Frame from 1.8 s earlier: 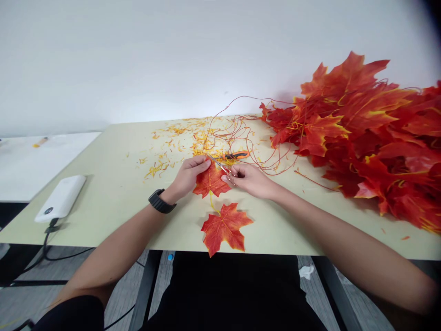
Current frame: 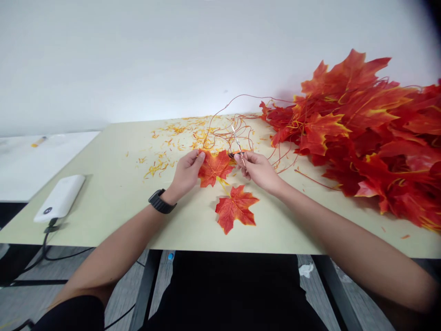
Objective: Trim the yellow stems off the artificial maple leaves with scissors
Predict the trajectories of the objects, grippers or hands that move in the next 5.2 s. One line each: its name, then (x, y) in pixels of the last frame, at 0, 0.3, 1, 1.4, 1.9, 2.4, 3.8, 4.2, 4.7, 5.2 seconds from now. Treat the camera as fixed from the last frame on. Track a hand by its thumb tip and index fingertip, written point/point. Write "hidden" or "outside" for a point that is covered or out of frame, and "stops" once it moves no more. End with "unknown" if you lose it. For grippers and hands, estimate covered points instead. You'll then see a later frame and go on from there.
small metal scissors: (240, 151) (239, 154) (248, 142) (244, 142) (226, 164) (224, 168) (225, 166) (224, 167) stops
red two-leaf maple sprig: (226, 188) (230, 194) (232, 183) (224, 184) (215, 194) (214, 196) (214, 198) (211, 199) (208, 203) (206, 205)
left hand: (209, 151)/(201, 167) (213, 156)/(212, 165) (214, 159)/(212, 163) (207, 155)/(204, 164) (211, 154)/(204, 167) (210, 155)/(204, 168) (210, 156)/(202, 169) (209, 158)/(200, 169) (211, 161)/(203, 171) (212, 162)/(204, 172)
right hand: (229, 155)/(244, 166) (230, 163)/(245, 165) (239, 157)/(253, 158) (236, 151)/(255, 159) (222, 173)/(242, 174) (218, 175)/(241, 176) (220, 173)/(241, 176) (219, 175)/(240, 177) (218, 179)/(239, 178) (218, 180)/(240, 178)

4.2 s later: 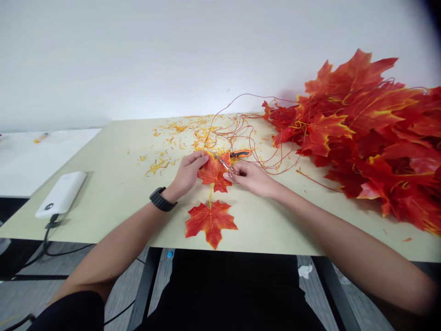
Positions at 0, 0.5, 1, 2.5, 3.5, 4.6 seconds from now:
red two-leaf maple sprig: (212, 199) (209, 202) (207, 204) (206, 204) (205, 199) (205, 193)

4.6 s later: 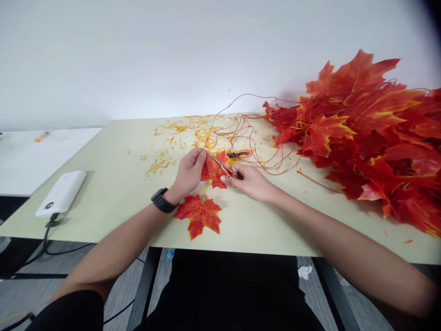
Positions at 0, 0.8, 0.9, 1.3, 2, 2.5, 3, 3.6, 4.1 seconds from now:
small metal scissors: (223, 167) (223, 167) (223, 167) (223, 168) (224, 168) (224, 167) (226, 165) (250, 147) (243, 150)
right hand: (219, 177)/(240, 179) (218, 177)/(239, 179) (218, 177)/(239, 179) (217, 177)/(239, 180) (220, 177)/(239, 180) (221, 178)/(240, 179) (222, 174)/(240, 178) (241, 145)/(246, 161) (232, 164)/(245, 162)

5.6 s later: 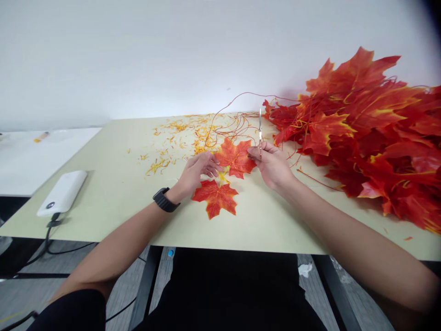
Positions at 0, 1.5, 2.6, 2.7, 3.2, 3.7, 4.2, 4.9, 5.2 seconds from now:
small metal scissors: (260, 136) (270, 127) (227, 164) stops
red two-leaf maple sprig: (224, 179) (208, 177) (211, 197) (209, 197) (208, 198) (207, 198) (207, 199) (213, 198) (214, 197)
left hand: (212, 150)/(217, 164) (195, 137)/(193, 145) (217, 157)/(212, 162) stops
right hand: (248, 151)/(259, 153) (253, 140)/(269, 149) (224, 174)/(244, 175) stops

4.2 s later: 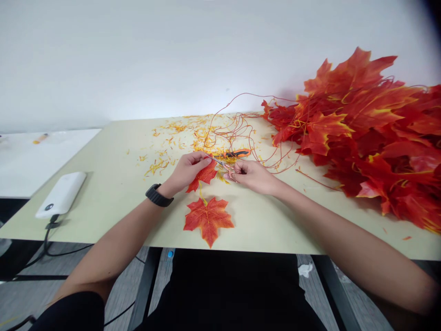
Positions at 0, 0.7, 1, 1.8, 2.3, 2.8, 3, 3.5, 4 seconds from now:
small metal scissors: (225, 165) (225, 164) (224, 164) (223, 164) (223, 164) (223, 164) (226, 165) (230, 156) (239, 156)
red two-leaf maple sprig: (206, 200) (212, 198) (213, 198) (217, 199) (221, 197) (221, 198) (221, 197) (230, 200) (237, 195)
right hand: (224, 175)/(242, 176) (225, 175)/(242, 175) (224, 174)/(241, 175) (226, 174)/(239, 175) (225, 174)/(240, 175) (225, 174)/(240, 176) (226, 172)/(241, 175) (220, 170)/(237, 169) (228, 164)/(243, 164)

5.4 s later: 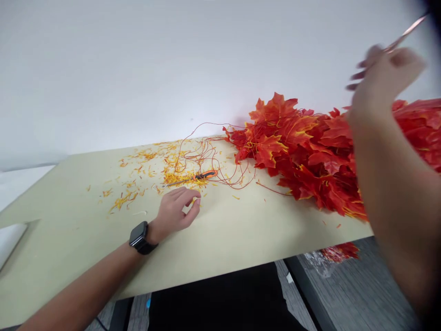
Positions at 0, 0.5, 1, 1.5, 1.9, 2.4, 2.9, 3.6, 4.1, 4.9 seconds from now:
small metal scissors: hidden hidden (265, 134) (258, 139) (257, 140) (258, 140) (257, 139) (259, 138) (259, 138) (265, 133)
left hand: (198, 202)/(199, 203) (244, 142)/(243, 143) (252, 144)/(248, 147) (248, 143)/(249, 144) (247, 142)/(246, 145) (249, 141)/(249, 144) (248, 140)/(247, 143) (251, 140)/(246, 144) (235, 136)/(237, 133) (235, 135)/(236, 141)

